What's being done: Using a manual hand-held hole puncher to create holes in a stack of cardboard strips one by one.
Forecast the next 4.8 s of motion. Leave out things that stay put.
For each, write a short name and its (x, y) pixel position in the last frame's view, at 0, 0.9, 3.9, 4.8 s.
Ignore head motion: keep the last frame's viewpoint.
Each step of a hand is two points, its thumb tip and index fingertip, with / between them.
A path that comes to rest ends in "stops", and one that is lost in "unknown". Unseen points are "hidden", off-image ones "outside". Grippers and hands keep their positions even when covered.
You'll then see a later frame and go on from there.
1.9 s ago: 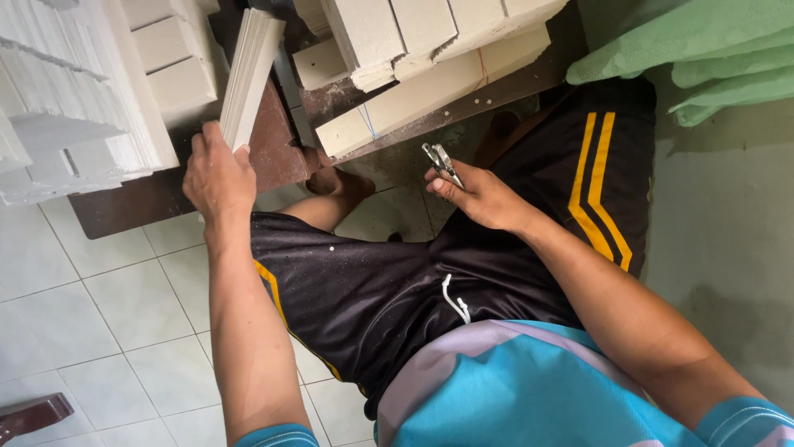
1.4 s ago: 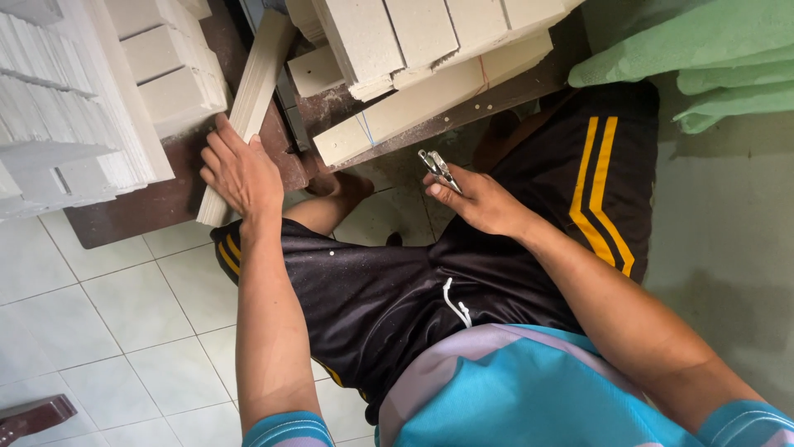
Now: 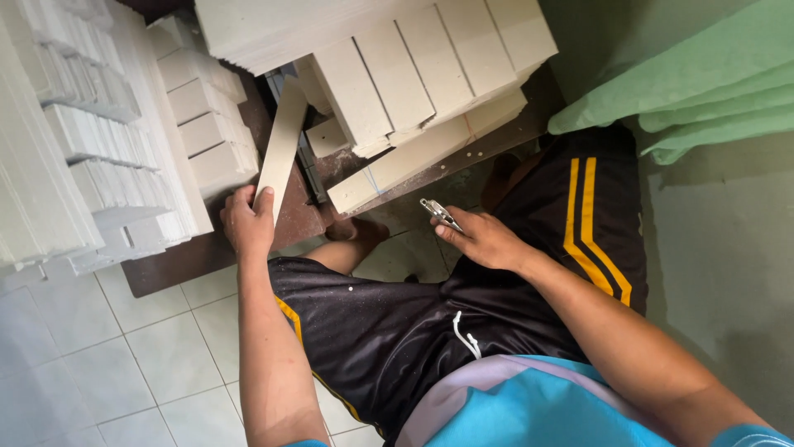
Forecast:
stack of cardboard strips: (280, 151) (278, 151) (273, 176) (273, 176)
metal hand-held hole puncher: (444, 217) (497, 190) (483, 191) (482, 194)
left hand: (268, 190)/(254, 191) (284, 202)/(253, 191) unknown
right hand: (435, 227)/(441, 228) (486, 198)/(485, 196) (476, 202)/(469, 200) (470, 207)/(474, 205)

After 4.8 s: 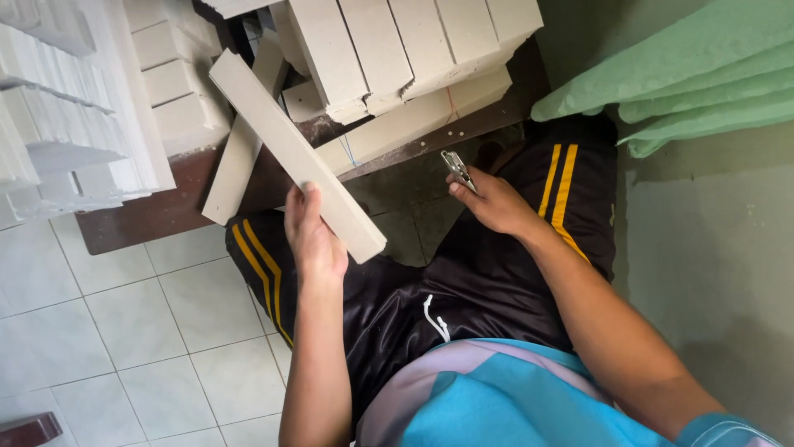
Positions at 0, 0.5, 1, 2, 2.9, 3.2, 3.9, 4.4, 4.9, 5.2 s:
stack of cardboard strips: (295, 154) (326, 138) (333, 133) (343, 132) (330, 131) stops
metal hand-held hole puncher: (460, 173) (461, 173) (458, 174) (463, 179) (461, 207) (459, 204) (447, 206) (429, 201) (431, 199) (434, 190)
left hand: (315, 184)/(309, 175) (346, 159)/(326, 152) (364, 166)/(350, 157) (377, 172)/(393, 153) (369, 171)/(378, 155) (368, 168)/(379, 154) (380, 165)/(372, 158) (385, 165)/(372, 157) stops
right hand: (447, 184)/(451, 184) (446, 183)/(451, 184) (445, 182)/(452, 187) (452, 187)/(462, 195) (456, 218)/(469, 225) (451, 214)/(463, 220) (443, 222)/(459, 231) (425, 214)/(441, 226) (431, 216)/(436, 216) (437, 206)/(444, 197)

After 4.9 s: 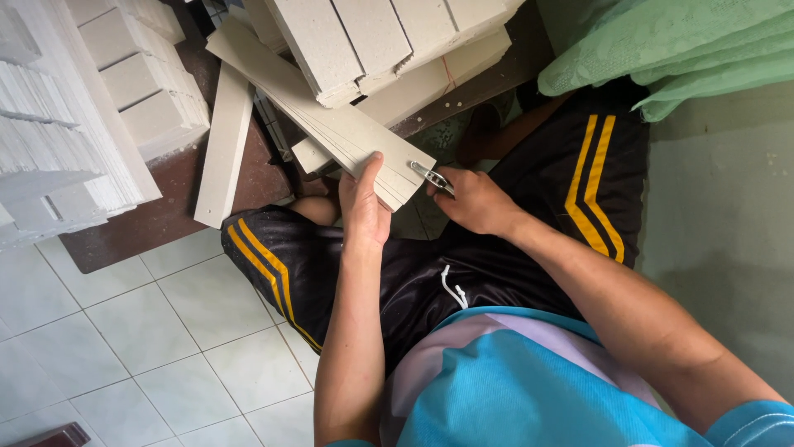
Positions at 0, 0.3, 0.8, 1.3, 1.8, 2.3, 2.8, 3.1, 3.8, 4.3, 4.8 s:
metal hand-held hole puncher: (434, 179) (435, 168) (433, 192) (428, 189) (434, 180) (440, 185) (437, 191) (426, 190) (432, 169) (431, 193) (421, 192)
right hand: (436, 197)/(441, 195) (441, 186)/(446, 174) (431, 205)/(445, 214) (422, 208)/(423, 205) (439, 199)/(442, 193) (439, 200)/(452, 206) (432, 206)/(448, 214) (421, 206)/(433, 211) (439, 188)/(447, 176) (423, 206)/(439, 214) (414, 217)/(420, 213)

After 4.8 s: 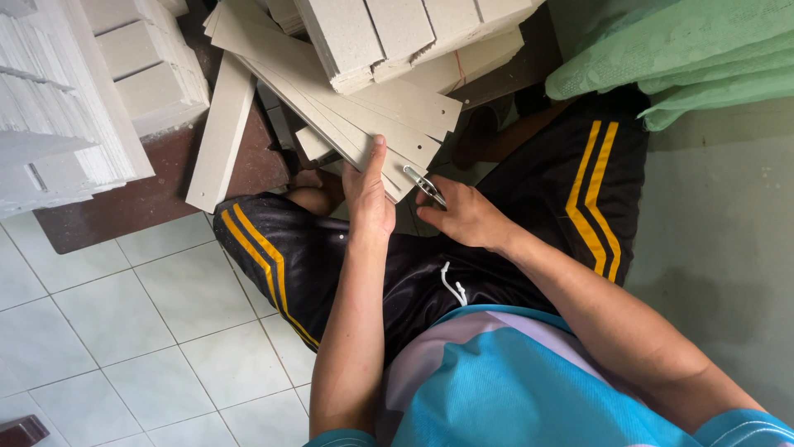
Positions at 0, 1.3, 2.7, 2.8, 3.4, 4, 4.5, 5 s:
metal hand-held hole puncher: (426, 186) (441, 183) (435, 173) (434, 177) (422, 190) (432, 175) (441, 179) (443, 185)
left hand: (384, 137)/(365, 136) (374, 146)/(365, 138) (379, 142)/(363, 139) (380, 142)/(363, 139) (379, 140)/(365, 137) (383, 140)/(369, 134) (358, 138)/(360, 127) (373, 146)/(366, 136)
right hand: (417, 211)/(422, 208) (442, 198)/(455, 207) (438, 188)/(442, 180) (438, 195)/(445, 191) (417, 209)/(422, 211) (431, 195)/(440, 188) (441, 190)/(454, 196) (440, 196)/(456, 209)

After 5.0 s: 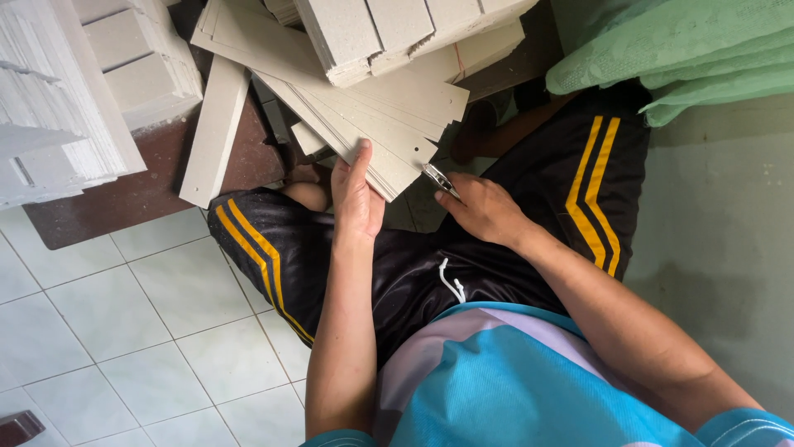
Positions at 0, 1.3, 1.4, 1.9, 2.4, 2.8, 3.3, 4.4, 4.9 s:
metal hand-held hole puncher: (442, 181) (427, 179) (426, 177) (434, 171) (426, 185) (423, 181) (433, 166) (440, 180) (431, 185)
right hand: (439, 192)/(455, 205) (422, 199)/(422, 197) (425, 197)/(424, 194) (438, 187)/(442, 178) (421, 199)/(434, 208) (417, 203)/(419, 200) (434, 183)/(442, 174) (440, 195)/(454, 206) (427, 201)/(444, 212)

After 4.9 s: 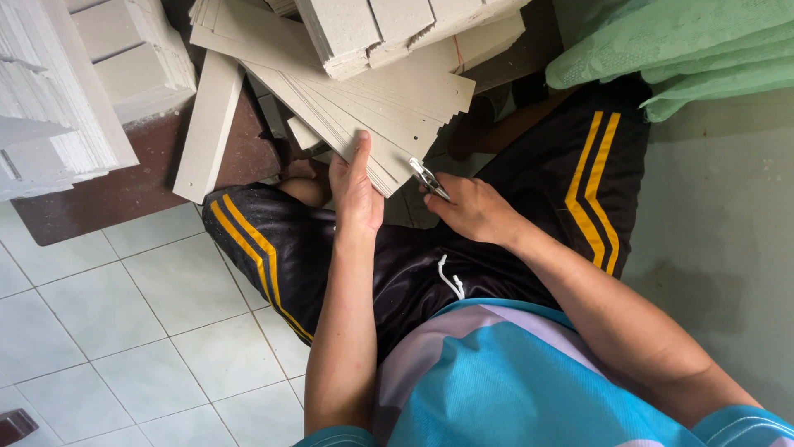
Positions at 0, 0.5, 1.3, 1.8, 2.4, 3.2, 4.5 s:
right hand: (426, 196)/(443, 208) (414, 199)/(420, 196) (436, 183)/(438, 179) (431, 193)/(448, 206) (427, 196)/(439, 208) (422, 193)/(421, 189) (408, 205)/(412, 201)

